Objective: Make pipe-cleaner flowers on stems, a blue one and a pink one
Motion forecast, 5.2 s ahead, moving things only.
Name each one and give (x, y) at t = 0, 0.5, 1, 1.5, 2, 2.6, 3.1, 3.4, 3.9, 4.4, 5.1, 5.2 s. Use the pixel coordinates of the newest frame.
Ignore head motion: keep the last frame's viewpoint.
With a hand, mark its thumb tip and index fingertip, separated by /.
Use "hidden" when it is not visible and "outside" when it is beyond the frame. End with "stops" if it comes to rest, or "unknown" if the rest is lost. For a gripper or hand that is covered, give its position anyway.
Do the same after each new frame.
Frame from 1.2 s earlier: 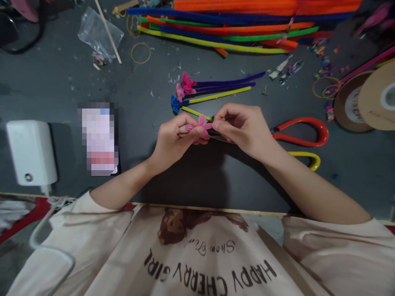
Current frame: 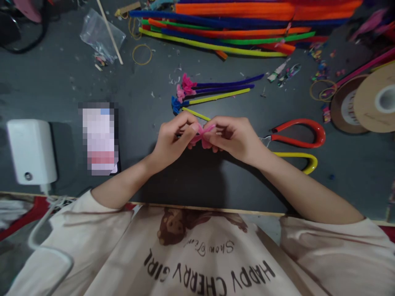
pink pipe-cleaner flower head: (202, 134) (205, 137) (199, 126) (201, 131) (204, 136) (205, 133) (198, 122) (200, 130) (203, 134) (206, 138) (199, 126) (199, 126)
left hand: (201, 125)/(195, 136) (200, 129)/(192, 143) (196, 113)/(186, 130) (209, 126)/(201, 137) (209, 134)/(206, 141) (207, 133)/(204, 139) (202, 119)/(198, 120) (205, 123)/(203, 127) (214, 136)/(208, 138) (215, 139)/(208, 143) (209, 128)/(204, 127) (209, 129)/(205, 128)
right hand: (197, 139)/(203, 139) (196, 142)/(207, 143) (203, 127)/(212, 132) (205, 128)/(212, 134) (211, 129)/(218, 134) (213, 128)/(220, 134) (202, 131)/(211, 135) (205, 124)/(213, 131) (208, 124)/(213, 131) (206, 121)/(213, 134) (203, 129)/(213, 132) (203, 128)/(214, 132)

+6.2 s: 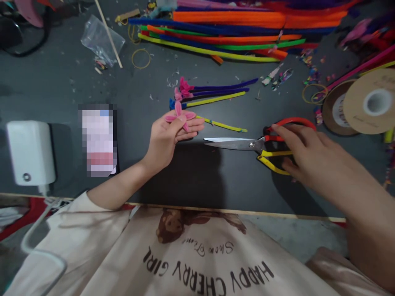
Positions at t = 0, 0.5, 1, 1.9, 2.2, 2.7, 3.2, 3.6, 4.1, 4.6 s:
pink pipe-cleaner flower head: (180, 117) (182, 123) (190, 129) (191, 130) (192, 131) (193, 132) (193, 133) (193, 130) (194, 131) (195, 135)
scissors with red and yellow handles: (258, 145) (272, 151) (257, 154) (258, 155) (259, 154) (260, 154) (261, 154) (263, 149) (261, 153) (257, 156)
left hand: (188, 112)/(192, 118) (198, 121)/(195, 124) (206, 131)/(204, 136) (210, 135)/(204, 139) (208, 135)/(203, 140) (212, 138)/(205, 142) (212, 138)/(205, 142) (210, 133)/(203, 139) (201, 128)/(204, 135) (211, 129)/(202, 145)
right hand: (286, 154)/(272, 128) (279, 163)/(276, 148) (253, 179)/(259, 156) (253, 177)/(259, 159) (254, 175)/(258, 159) (257, 176)/(259, 157) (256, 174)/(259, 156) (259, 170)/(262, 153) (261, 172)/(260, 158) (258, 174)/(255, 160)

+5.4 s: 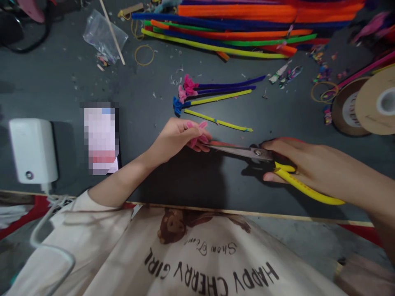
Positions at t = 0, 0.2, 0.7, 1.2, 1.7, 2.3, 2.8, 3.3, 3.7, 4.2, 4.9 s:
scissors with red and yellow handles: (260, 154) (260, 155) (258, 153) (278, 146) (266, 152) (271, 149) (263, 155) (261, 153) (261, 151) (264, 154) (259, 151)
left hand: (211, 127)/(209, 140) (206, 127)/(208, 137) (206, 125)/(210, 135) (197, 108)/(204, 132) (216, 132)/(204, 135) (212, 129)/(205, 130) (211, 124)/(208, 132) (215, 127)/(210, 137) (209, 124)/(211, 133) (215, 129)/(211, 140) (208, 118)/(209, 129)
right hand: (263, 173)/(259, 156) (262, 175)/(259, 158) (258, 173)/(258, 156) (271, 168)/(274, 152) (262, 175)/(266, 156) (265, 171)/(267, 155) (263, 173)/(262, 158) (260, 170)/(261, 160) (265, 172)/(262, 153) (268, 172)/(265, 165) (259, 172)/(258, 156)

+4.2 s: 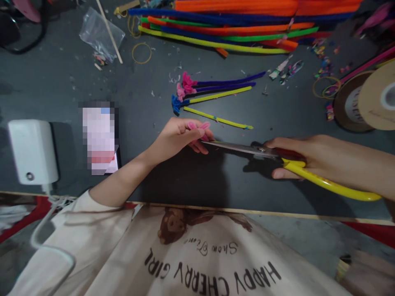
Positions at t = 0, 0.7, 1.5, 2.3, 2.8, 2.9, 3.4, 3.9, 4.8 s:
pink pipe-cleaner flower head: (199, 129) (196, 124) (196, 125) (189, 117) (194, 124) (197, 123) (198, 125) (193, 124) (196, 128)
scissors with red and yellow handles: (264, 152) (259, 149) (258, 148) (267, 147) (272, 135) (275, 129) (280, 133) (268, 146) (266, 149)
short yellow pipe-cleaner stem: (218, 119) (218, 119) (218, 119) (218, 119) (223, 114) (225, 108) stops
left hand: (214, 127)/(210, 138) (207, 116)/(209, 127) (205, 116)/(209, 127) (178, 97)/(204, 111) (190, 109)/(207, 110) (191, 111)/(208, 109) (212, 125)/(207, 132) (210, 128)/(202, 130) (214, 134)/(202, 142)
right hand: (269, 170)/(265, 163) (259, 170)/(259, 153) (257, 170)/(259, 149) (265, 167)/(269, 148) (275, 146)/(277, 134) (281, 143)/(280, 130) (276, 158)/(282, 131) (261, 170)/(268, 145) (261, 172)/(265, 155)

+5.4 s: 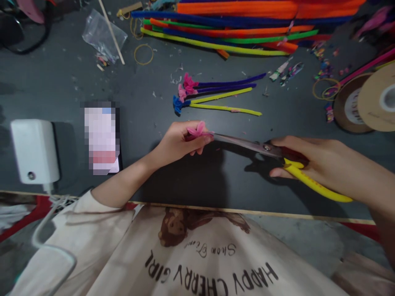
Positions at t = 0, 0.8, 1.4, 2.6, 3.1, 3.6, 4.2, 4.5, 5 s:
scissors with red and yellow handles: (270, 150) (280, 145) (263, 151) (256, 151) stops
left hand: (221, 139)/(204, 146) (207, 116)/(210, 130) (206, 113)/(210, 132) (205, 115)/(209, 136) (206, 114)/(209, 136) (207, 114)/(209, 136) (205, 113)/(208, 135) (205, 114)/(209, 136) (206, 110)/(209, 134)
right hand: (268, 173)/(267, 154) (275, 171)/(276, 150) (261, 172)/(263, 157) (255, 174)/(256, 153) (257, 175)/(258, 150) (254, 173)/(257, 151) stops

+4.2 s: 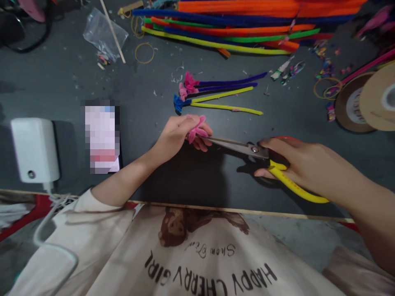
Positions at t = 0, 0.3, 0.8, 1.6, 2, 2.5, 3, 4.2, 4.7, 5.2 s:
pink pipe-cleaner flower head: (197, 130) (198, 130) (198, 129) (195, 125) (195, 126) (196, 127) (196, 124) (198, 128) (192, 123) (205, 130)
scissors with red and yellow handles: (257, 150) (256, 149) (256, 150) (265, 144) (260, 142) (260, 142) (275, 143) (255, 148) (281, 144) (290, 133)
left hand: (206, 113)/(208, 135) (206, 113)/(209, 135) (207, 109)/(210, 133) (198, 104)/(205, 129) (201, 110)/(202, 131) (201, 110)/(203, 132) (198, 108)/(205, 130) (202, 108)/(207, 131) (177, 96)/(208, 121) (206, 126)/(215, 113)
right hand: (254, 174)/(258, 151) (255, 172)/(259, 151) (254, 173)/(259, 150) (264, 145)/(279, 138) (262, 143)/(274, 137) (261, 143)/(275, 137) (262, 167)/(277, 140) (253, 171)/(257, 150) (282, 157)/(285, 143) (270, 137)/(267, 133)

